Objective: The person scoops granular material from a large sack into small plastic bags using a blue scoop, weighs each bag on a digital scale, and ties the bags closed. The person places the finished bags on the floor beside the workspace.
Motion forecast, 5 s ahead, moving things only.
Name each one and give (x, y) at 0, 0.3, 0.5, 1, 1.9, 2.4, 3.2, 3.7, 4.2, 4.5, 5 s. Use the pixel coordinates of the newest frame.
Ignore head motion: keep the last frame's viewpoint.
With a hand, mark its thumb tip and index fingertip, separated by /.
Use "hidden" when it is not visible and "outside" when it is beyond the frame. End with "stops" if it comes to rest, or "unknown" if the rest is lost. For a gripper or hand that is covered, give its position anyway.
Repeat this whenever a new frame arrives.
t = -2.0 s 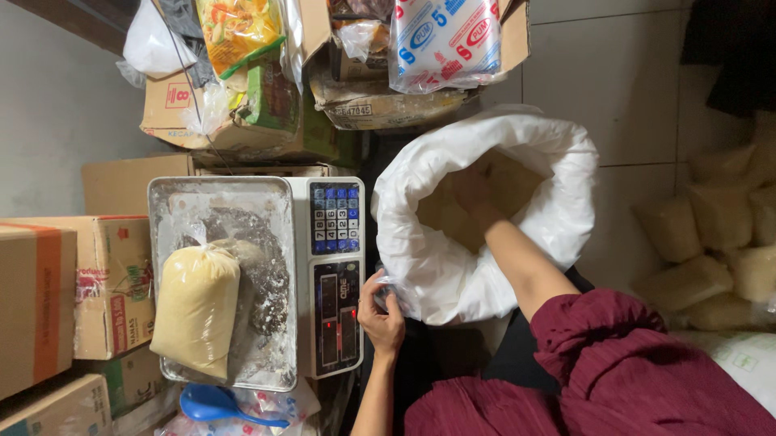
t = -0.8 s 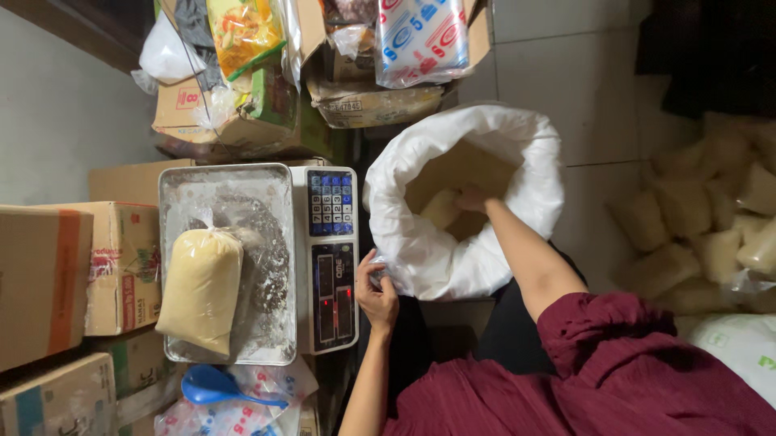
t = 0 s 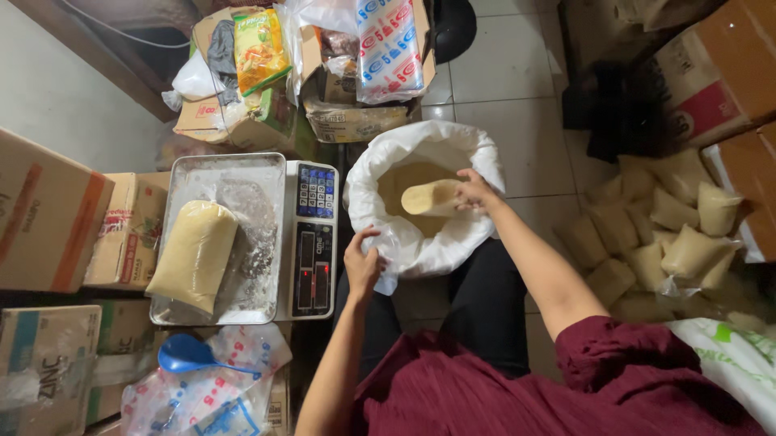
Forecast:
clear plastic scoop: (430, 199) (433, 174) (434, 168) (442, 159) (450, 155) (453, 156) (452, 149) (449, 148) (457, 141) (433, 174) (418, 182)
small clear plastic bag: (382, 264) (394, 227) (406, 212) (414, 205) (430, 206) (433, 201) (431, 196) (428, 191) (373, 180) (306, 202) (222, 235)
left hand: (374, 248)/(380, 231) (394, 211)/(395, 195) (415, 195)/(410, 171) (426, 189)/(410, 154) (421, 188)/(417, 153) (425, 190)/(418, 154) (422, 193)/(415, 158) (422, 191)/(411, 153) (370, 188)/(345, 152) (302, 209)/(266, 181) (207, 235)/(167, 230)
right hand: (448, 189)/(451, 165) (460, 163)/(456, 138) (462, 155)/(452, 129) (446, 156)/(464, 122) (439, 152)/(459, 115) (438, 154)/(458, 116) (430, 168)/(447, 125) (440, 170)/(457, 127) (486, 131)/(485, 127) (449, 158)/(452, 168) (432, 165)/(436, 173)

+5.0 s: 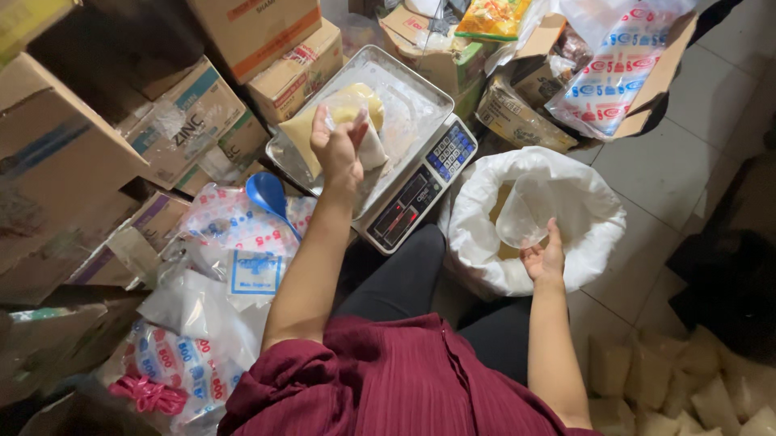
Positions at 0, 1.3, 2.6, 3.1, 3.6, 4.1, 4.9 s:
clear plastic scoop: (525, 213) (535, 227) (543, 232) (526, 218) (511, 221) (494, 229) (496, 242)
small clear plastic bag: (358, 133) (342, 134) stops
left hand: (351, 124)/(322, 98) (449, 227)/(456, 216) (435, 239)/(434, 239) (431, 237)/(429, 242) (430, 237)/(426, 242) (434, 236)/(430, 240) (442, 231)/(438, 235)
right hand: (554, 209)/(544, 218) (565, 224)/(553, 231) (519, 223)/(571, 205) (514, 211)/(533, 193) (500, 214)/(510, 200) (482, 228)/(488, 217) (490, 234)/(493, 230)

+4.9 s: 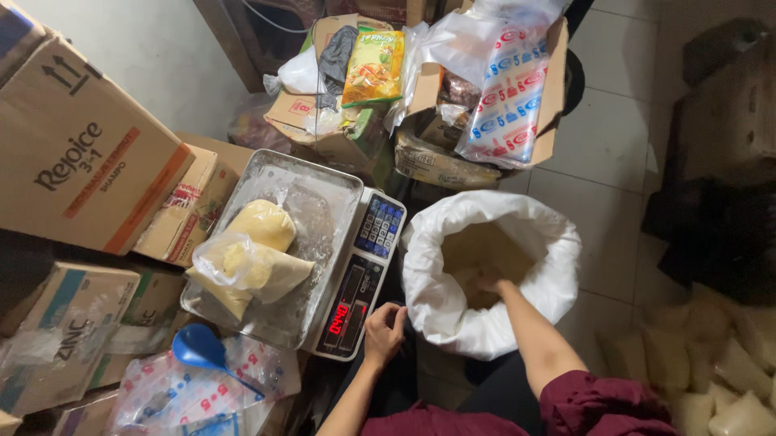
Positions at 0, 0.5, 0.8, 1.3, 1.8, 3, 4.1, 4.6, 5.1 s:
clear plastic scoop: (468, 283) (476, 282) (482, 289) (484, 269) (465, 233) (264, 199) (248, 209) (292, 201) (300, 198)
small clear plastic bag: (252, 269) (252, 269) (252, 269) (252, 269) (252, 269) (271, 259) (272, 263) (264, 263) (254, 264)
left hand: (404, 307)/(403, 312) (406, 322)/(403, 323) (409, 330)/(407, 329) (406, 334)/(409, 329) (306, 302)/(295, 286) (242, 248)/(241, 219) (239, 245)/(241, 217) (228, 239)/(228, 217) (191, 250)/(189, 229)
right hand: (458, 278)/(461, 270) (492, 266)/(502, 261) (503, 280)/(510, 258) (509, 272)/(503, 252) (497, 239)/(485, 227) (278, 185)/(280, 151) (259, 193)/(255, 150) (320, 172)/(317, 161) (334, 182)/(333, 162)

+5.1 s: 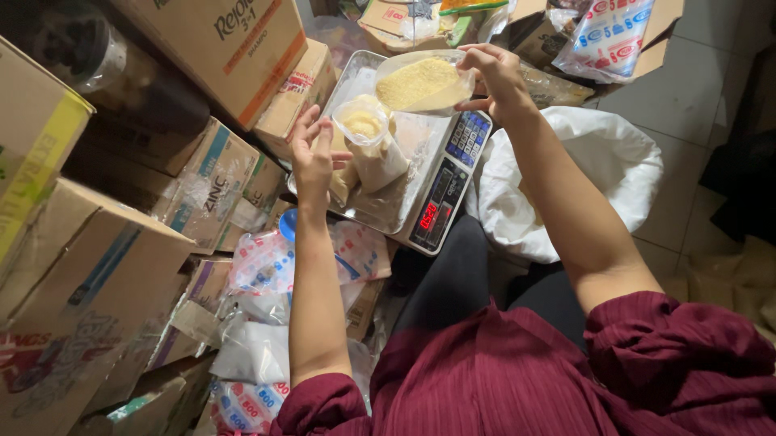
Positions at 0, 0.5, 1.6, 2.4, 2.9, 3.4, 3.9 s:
clear plastic scoop: (423, 82) (396, 78) (396, 107) (429, 108) (442, 114) (537, 154) (561, 191)
left hand: (325, 122)/(316, 108) (313, 115)/(327, 105) (327, 105)/(337, 93) (317, 108)/(327, 99) (322, 110)/(320, 100) (435, 146)/(411, 123) (528, 192)/(531, 171)
right hand: (465, 63)/(458, 50) (419, 55)/(418, 29) (432, 80)/(423, 81) (473, 90)/(467, 95) (485, 100)/(471, 97) (571, 140)/(565, 137) (590, 173)/(611, 162)

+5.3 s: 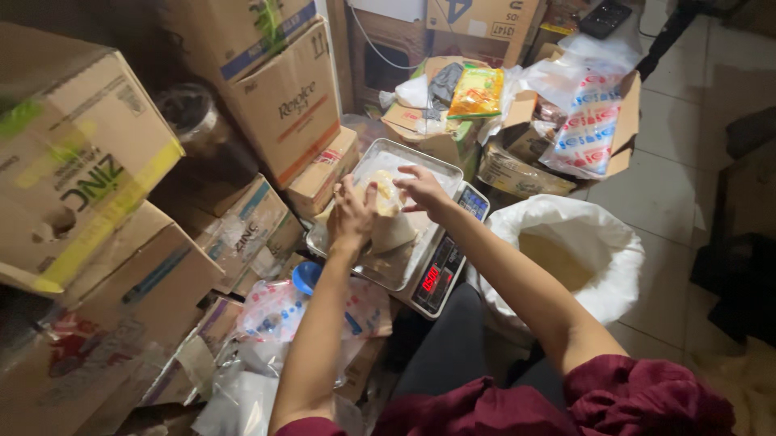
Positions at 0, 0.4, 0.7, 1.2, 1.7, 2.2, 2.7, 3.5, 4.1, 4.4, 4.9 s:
small clear plastic bag: (388, 216) (386, 217) (386, 224) (392, 218) (387, 229) (387, 236) (384, 236) (398, 252) (410, 252) (411, 252) (390, 245)
left hand: (373, 184)/(351, 175) (372, 191)/(362, 181) (383, 193)/(379, 198) (369, 189)/(364, 190) (361, 201)/(360, 198) (366, 198)/(366, 198) (395, 244)/(363, 197) (404, 231)/(402, 229) (412, 250)/(407, 257) (415, 252)/(410, 255) (396, 244)/(395, 230)
right hand: (391, 180)/(394, 169) (383, 192)/(382, 183) (386, 196)/(397, 189) (411, 190)/(414, 183) (424, 170)/(427, 160) (381, 241)/(390, 197) (383, 218)/(373, 203) (401, 233)/(391, 242) (403, 294)/(397, 311) (403, 284)/(399, 303) (391, 189)/(383, 187)

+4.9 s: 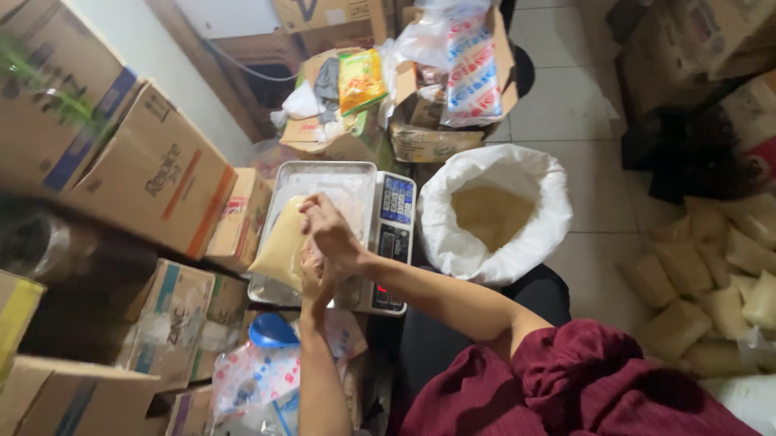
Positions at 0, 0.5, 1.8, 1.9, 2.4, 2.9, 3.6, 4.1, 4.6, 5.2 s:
small clear plastic bag: (330, 260) (331, 258) (386, 246) (392, 228) (336, 239) (346, 268) (344, 261) (335, 250) (331, 261) (329, 259)
left hand: (340, 254)/(334, 241) (321, 245)/(324, 229) (335, 215)/(342, 212) (334, 207)/(341, 204) (327, 222)/(325, 217) (333, 241)/(333, 235) (334, 243)/(325, 241) (329, 251)/(317, 232) (317, 259)/(315, 248) (307, 251)/(293, 253)
right hand: (308, 207)/(300, 208) (334, 247)/(329, 236) (356, 227)/(347, 234) (352, 225)/(346, 232) (336, 233)/(342, 246) (343, 238)/(344, 243) (327, 226)/(334, 236) (327, 244)/(323, 232) (325, 255)/(323, 245) (320, 260)/(314, 253)

